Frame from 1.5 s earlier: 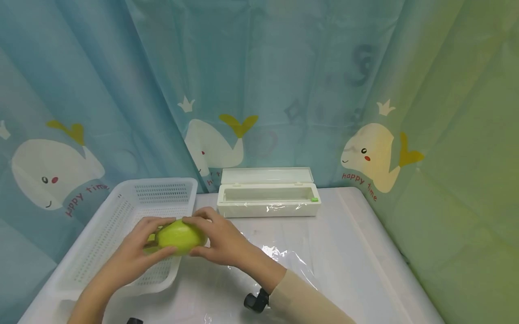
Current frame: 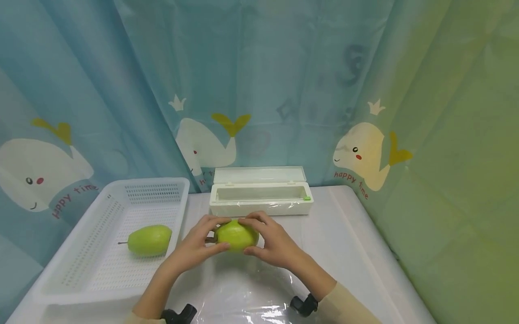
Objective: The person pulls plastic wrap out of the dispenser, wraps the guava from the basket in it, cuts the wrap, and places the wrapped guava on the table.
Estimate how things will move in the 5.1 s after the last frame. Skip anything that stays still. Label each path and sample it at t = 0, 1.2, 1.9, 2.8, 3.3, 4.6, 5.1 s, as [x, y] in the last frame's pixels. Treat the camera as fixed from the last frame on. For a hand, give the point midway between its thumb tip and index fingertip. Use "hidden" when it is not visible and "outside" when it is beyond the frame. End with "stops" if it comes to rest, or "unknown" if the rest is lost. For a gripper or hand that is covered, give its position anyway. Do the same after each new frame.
green guava: [237, 236] [261, 243] [263, 246] [265, 246] [266, 251] stops
left hand: [231, 233] [254, 239] [257, 241] [255, 243] [253, 247] [222, 322] outside
right hand: [240, 237] [265, 245] [267, 247] [268, 247] [269, 251] [303, 310] outside

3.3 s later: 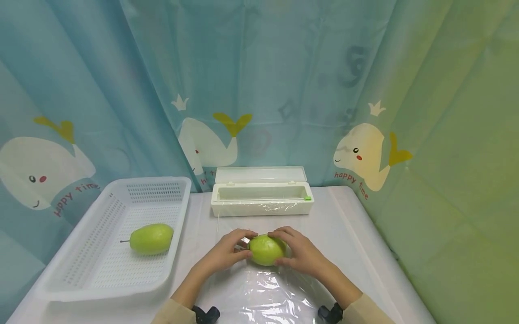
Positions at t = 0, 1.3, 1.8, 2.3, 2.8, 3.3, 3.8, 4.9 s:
clear plastic wrap sheet: [262, 272] [262, 272] [262, 271] [263, 271] [263, 272] [261, 262] [261, 249] [262, 243]
left hand: [254, 246] [224, 320] outside unknown
right hand: [270, 250] [304, 308] outside outside [316, 318] [311, 276] [305, 246] [301, 227]

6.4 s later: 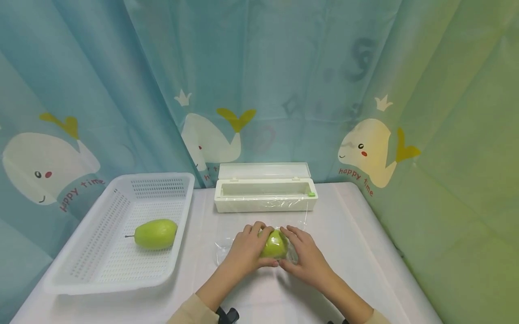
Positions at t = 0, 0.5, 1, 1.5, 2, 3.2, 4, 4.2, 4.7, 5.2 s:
green guava: [272, 244] [271, 245] [272, 245] [271, 243] [271, 241] [269, 240] [266, 235] [266, 233] [267, 230] [268, 223]
clear plastic wrap sheet: [270, 243] [271, 245] [271, 244] [271, 242] [270, 240] [269, 238] [266, 234] [266, 232] [267, 229] [268, 222]
left hand: [275, 248] [270, 248] [269, 248] [267, 246] [266, 244] [267, 243] [264, 236] [263, 233] [268, 235] [267, 227]
right hand: [280, 247] [278, 247] [278, 247] [278, 245] [277, 242] [278, 243] [273, 238] [272, 236] [272, 231] [272, 224]

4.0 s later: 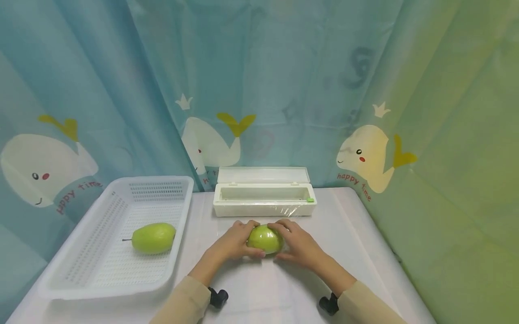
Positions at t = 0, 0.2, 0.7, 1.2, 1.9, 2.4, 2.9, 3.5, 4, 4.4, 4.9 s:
green guava: [265, 239] [265, 238] [266, 234] [267, 227] [266, 223] stops
clear plastic wrap sheet: [265, 238] [265, 236] [266, 233] [267, 226] [266, 223] stops
left hand: [263, 240] [262, 237] [267, 239] [266, 231] [266, 225] [263, 222] [266, 223] stops
right hand: [271, 242] [271, 240] [271, 235] [270, 228] [269, 223] [269, 222] [274, 219] [282, 221] [281, 212] stops

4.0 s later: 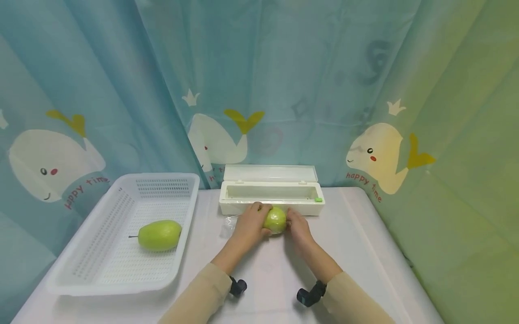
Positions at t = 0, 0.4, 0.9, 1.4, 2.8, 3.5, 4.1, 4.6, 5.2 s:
left hand: [272, 221] [272, 221] [275, 221] [276, 221] [252, 214] [248, 214] [225, 201] [228, 198] [227, 197]
right hand: [288, 212] [284, 212] [286, 213] [292, 219] [273, 216] [271, 216] [272, 215] [307, 203] [318, 200]

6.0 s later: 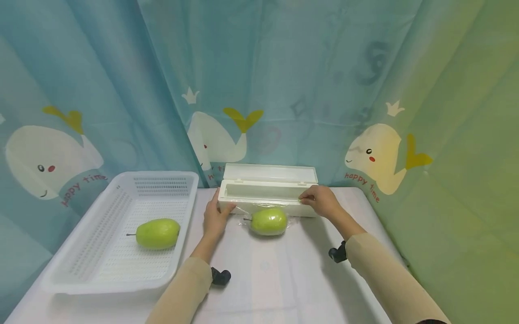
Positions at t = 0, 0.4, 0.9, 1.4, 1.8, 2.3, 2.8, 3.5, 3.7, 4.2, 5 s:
clear plastic wrap sheet: [268, 219] [268, 219] [268, 219] [268, 219] [268, 219] [268, 219] [268, 219] [272, 223] [273, 223] [279, 224] [278, 221]
green slide cutter tab: [302, 200] [289, 200] [278, 200] [236, 198] [222, 197] stops
left hand: [225, 196] [226, 196] [227, 196] [226, 197] [222, 200] [223, 200] [229, 204] [269, 207] [274, 210] [281, 210] [279, 212]
right hand: [301, 201] [289, 201] [276, 200] [233, 198] [220, 197] [245, 191] [275, 192] [285, 208] [285, 207] [287, 203] [287, 213]

